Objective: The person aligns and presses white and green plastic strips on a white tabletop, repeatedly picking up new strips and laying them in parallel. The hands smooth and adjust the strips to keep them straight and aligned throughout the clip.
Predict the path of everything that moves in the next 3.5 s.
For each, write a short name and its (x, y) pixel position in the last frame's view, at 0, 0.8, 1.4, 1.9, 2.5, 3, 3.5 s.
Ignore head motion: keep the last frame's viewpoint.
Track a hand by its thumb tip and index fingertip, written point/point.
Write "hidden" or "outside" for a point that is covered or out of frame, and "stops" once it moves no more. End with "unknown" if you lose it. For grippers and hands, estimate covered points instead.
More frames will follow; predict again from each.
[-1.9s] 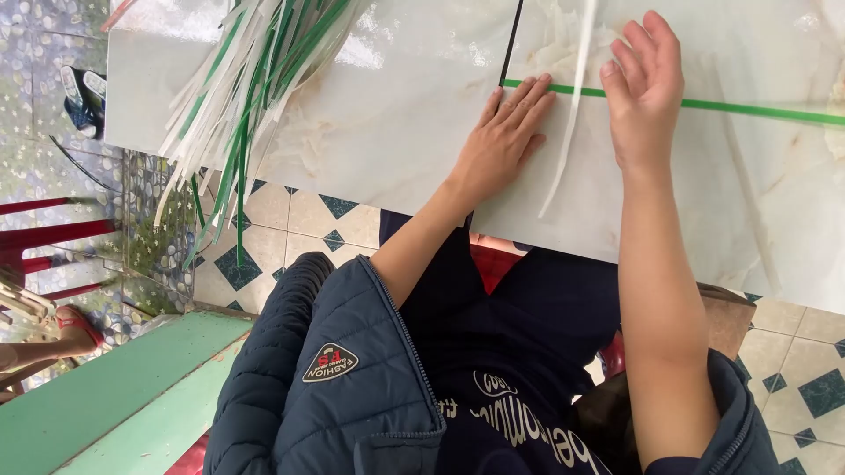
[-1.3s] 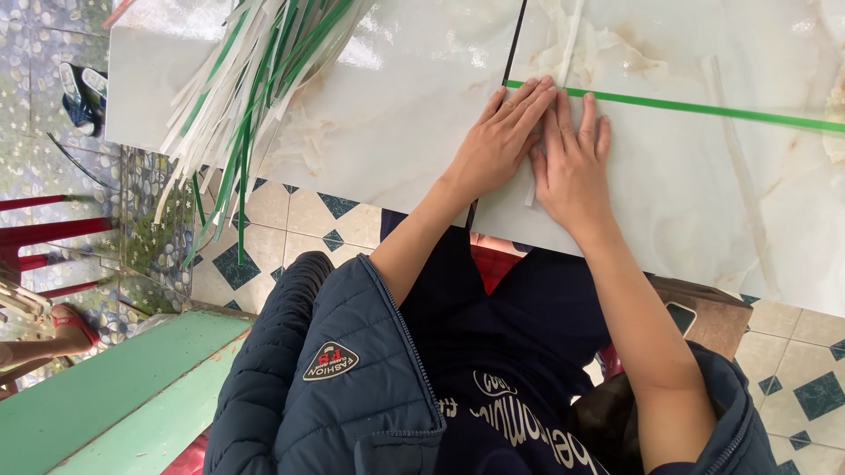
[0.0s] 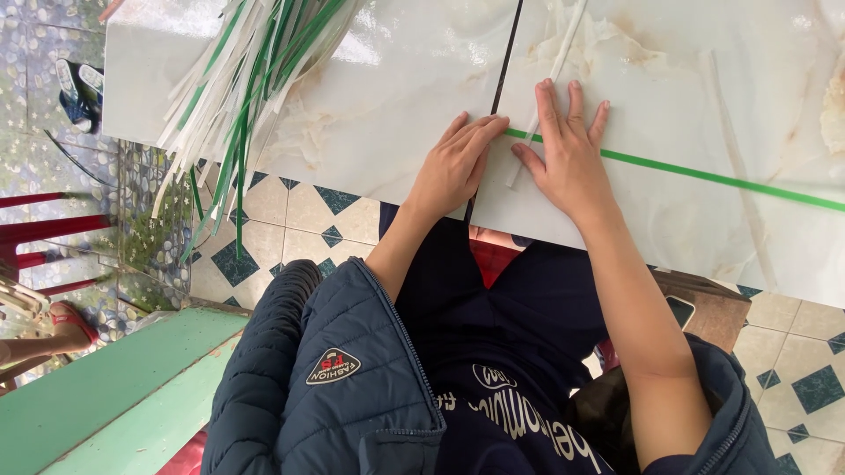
green plastic strip: (693, 173) (699, 174) (687, 168) (661, 187) (660, 182) (655, 198) (655, 199)
curved white plastic strip: (568, 42) (562, 39) (559, 47) (560, 48) (568, 53) (565, 51) (591, 73)
translucent plastic strip: (734, 165) (717, 129) (691, 102) (663, 72) (632, 104) (582, 94) (576, 99)
left hand: (483, 144)/(505, 121) (502, 153)/(508, 130) (498, 151)/(503, 145) (502, 151)/(505, 143) (503, 151)/(512, 139) (506, 157)/(507, 148) (505, 161)/(511, 154)
right hand: (515, 146)/(541, 87) (732, 146)/(734, 133) unknown

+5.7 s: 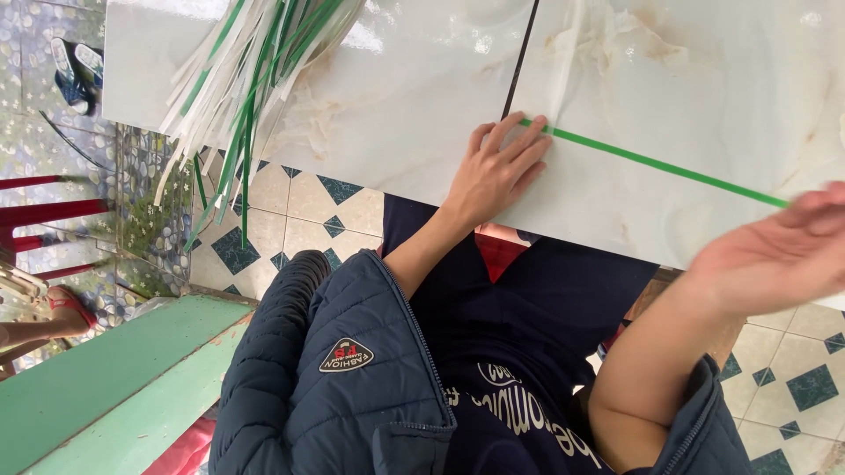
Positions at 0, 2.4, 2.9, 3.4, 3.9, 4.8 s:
green plastic strip: (687, 173) (703, 167) (703, 167) (703, 167) (714, 167) (686, 209)
curved white plastic strip: (574, 40) (616, 22) (616, 22) (616, 22) (617, 33) (617, 38)
long white plastic strip: hidden (366, 45) (606, 96) (644, 66) (684, 85) (627, 50)
left hand: (541, 158)/(545, 142) outside (466, 82)/(457, 55) (464, 92)/(460, 73) (531, 162)/(543, 155) (532, 170)/(530, 176)
right hand: outside (619, 181)/(619, 172) (550, 222)/(526, 226) (631, 163)/(636, 136) (635, 186)/(626, 169) (571, 143)/(573, 145)

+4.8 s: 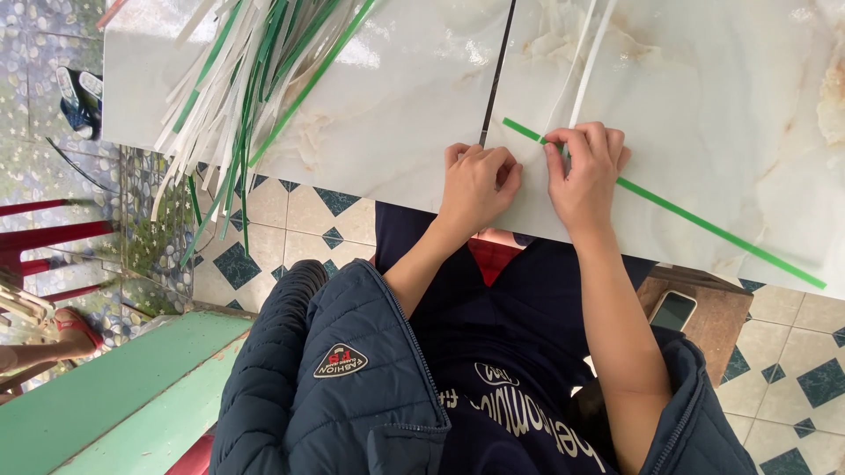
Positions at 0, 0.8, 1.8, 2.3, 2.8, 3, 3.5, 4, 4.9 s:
green plastic strip: (663, 203) (676, 174) (697, 181) (684, 175) (678, 173) (674, 173) (672, 162) (690, 164) (700, 164)
curved white plastic strip: (581, 42) (552, 52) (548, 56) (534, 56) (546, 58) (546, 59) (544, 65) (544, 59) (549, 60)
long white plastic strip: (594, 53) (643, 86) (572, 152) (617, 125) (640, 134) (649, 138) (682, 152) (755, 305) (803, 412)
left hand: (513, 172)/(511, 178) (516, 183)/(515, 160) (549, 161)/(548, 147) (523, 149)/(519, 132) (517, 144)/(518, 139) (515, 156)/(517, 136) (508, 131)/(511, 133) (549, 145)/(555, 141) (548, 129)/(556, 136)
right hand: (548, 144)/(550, 146) (576, 158)/(568, 149) (625, 245)/(619, 228) (690, 255)/(686, 230) (689, 254)/(687, 227) (702, 255)/(698, 231) (731, 264)/(710, 258) (822, 285)/(781, 284) outside/(820, 349)

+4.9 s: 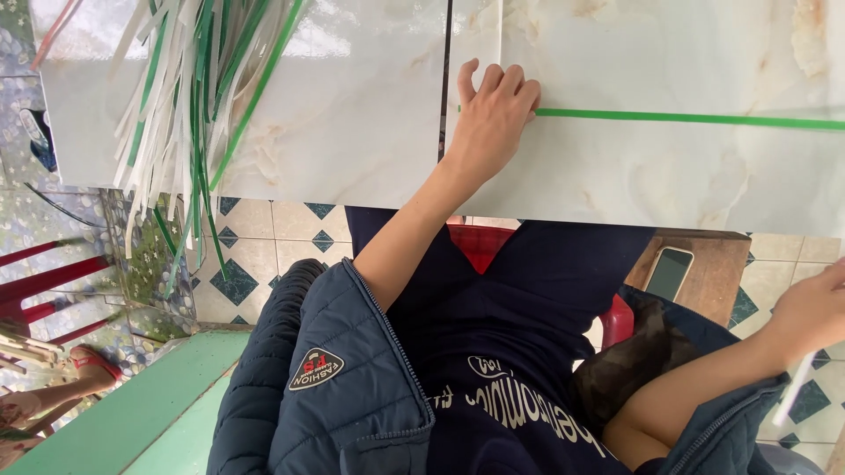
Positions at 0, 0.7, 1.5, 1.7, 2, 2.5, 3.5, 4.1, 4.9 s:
green plastic strip: (676, 117) (677, 120) (678, 100) (678, 101) (679, 107) (687, 109) (686, 113) (681, 112) (677, 111)
long white plastic strip: (812, 354) (666, 116) (570, 115) (572, 116) (571, 85) (574, 59) (555, 41) (558, 40) (535, 34)
left hand: (514, 101)/(523, 107) (522, 102)/(524, 109) (521, 98)/(525, 108) (521, 96)/(525, 106) (525, 98)/(526, 107) (530, 98)/(529, 106) (524, 95)/(530, 107) (502, 136)/(505, 87) (519, 143)/(515, 66)
right hand: outside/(825, 287) (683, 206)/(685, 186) (574, 169)/(595, 142) (562, 213)/(576, 189) (554, 182)/(568, 142) (551, 177)/(559, 138) (542, 150)/(536, 134) (531, 153)/(556, 107) (533, 152)/(534, 113)

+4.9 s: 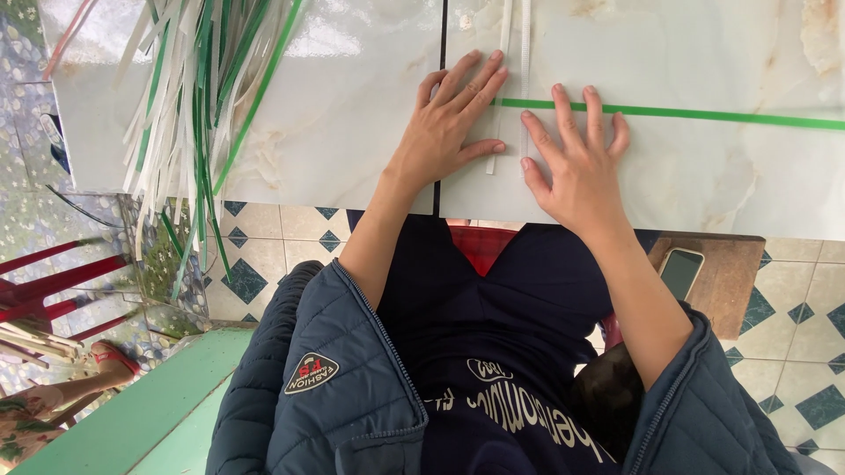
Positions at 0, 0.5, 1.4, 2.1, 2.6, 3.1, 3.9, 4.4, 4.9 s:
green plastic strip: (673, 113) (652, 84) (651, 100) (646, 110) stops
curved white plastic strip: (506, 26) (501, 32) (500, 35) (494, 41) (507, 45) (500, 43) stops
long white plastic strip: (526, 37) (502, 40) (509, 42) (509, 48) stops
left hand: (513, 147)/(506, 69) (511, 139)/(505, 75) (508, 131)/(502, 75) (503, 130)/(480, 115) (504, 129)/(497, 97) (496, 131)/(503, 97) (503, 145)/(504, 97) (505, 146)/(506, 100) (502, 146)/(504, 105)
right hand: (526, 156)/(526, 117) (499, 153)/(502, 111) (502, 153)/(499, 116) (498, 152)/(521, 107) (498, 152)/(519, 111) (504, 152)/(517, 108) stops

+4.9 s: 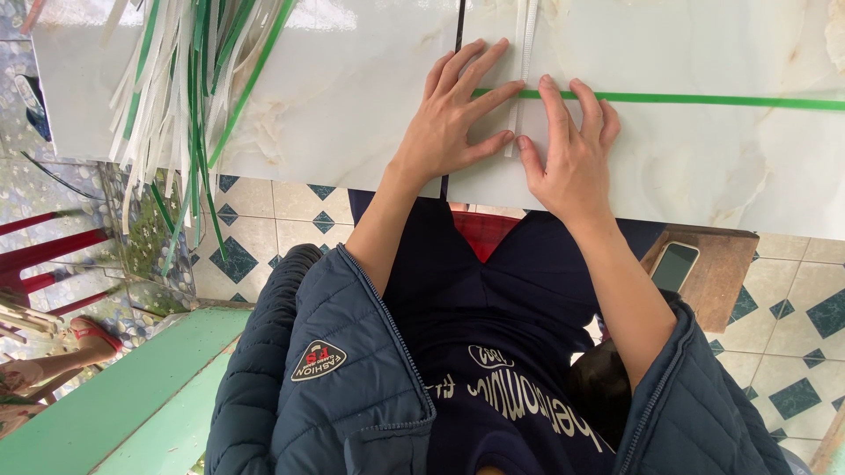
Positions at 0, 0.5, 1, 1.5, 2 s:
left hand: (519, 130)/(524, 87) (514, 123)/(524, 87) (509, 120)/(523, 87) (519, 96)/(520, 53) (514, 98)/(519, 55)

